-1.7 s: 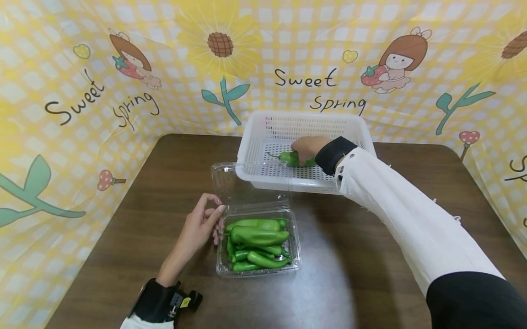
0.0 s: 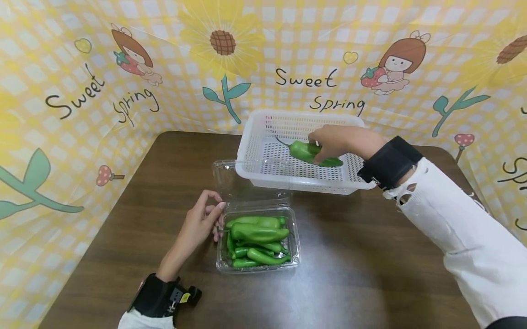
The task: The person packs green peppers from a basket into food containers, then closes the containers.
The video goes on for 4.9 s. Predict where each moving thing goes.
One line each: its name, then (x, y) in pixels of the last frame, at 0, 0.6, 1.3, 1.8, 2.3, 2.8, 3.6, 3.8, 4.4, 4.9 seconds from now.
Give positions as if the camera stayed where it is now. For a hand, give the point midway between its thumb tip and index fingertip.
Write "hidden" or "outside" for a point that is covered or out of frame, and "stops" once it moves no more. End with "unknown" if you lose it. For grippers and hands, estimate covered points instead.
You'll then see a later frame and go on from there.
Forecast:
large green pepper: (313, 154) (318, 169) (290, 212) (269, 239) (258, 251) (258, 252) (265, 249) stops
left hand: (217, 203) (217, 203) (217, 202) (217, 202) (216, 202) (217, 202) (217, 201) (216, 200) (215, 199) (205, 208)
right hand: (305, 158) (310, 174) (286, 214) (264, 236) (257, 245) (257, 245) (283, 183) (287, 167) (282, 169) (287, 190)

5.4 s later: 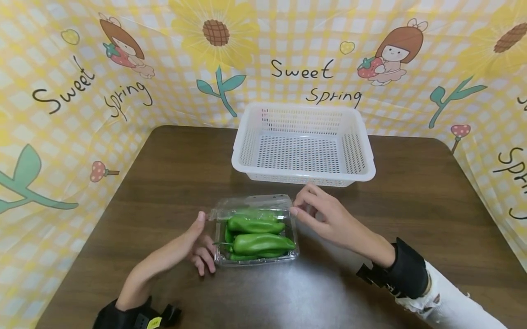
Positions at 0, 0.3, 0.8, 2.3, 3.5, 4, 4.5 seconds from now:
clear plastic clamshell container: (255, 231) (255, 231) (258, 233) (286, 227) (304, 222) stops
left hand: (203, 230) (204, 224) (211, 237) (244, 229) (259, 237) (258, 239) (258, 242)
right hand: (284, 213) (286, 229) (287, 251) (308, 255) (325, 253) stops

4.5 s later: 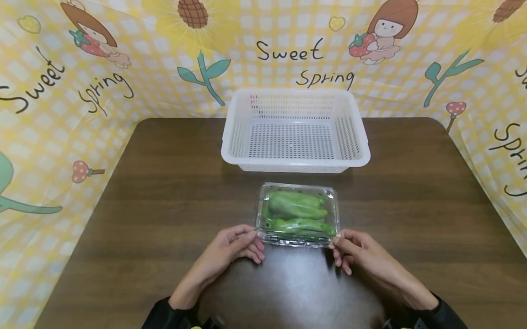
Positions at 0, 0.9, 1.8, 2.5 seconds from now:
left hand: (252, 236) (250, 226) (253, 224) unknown

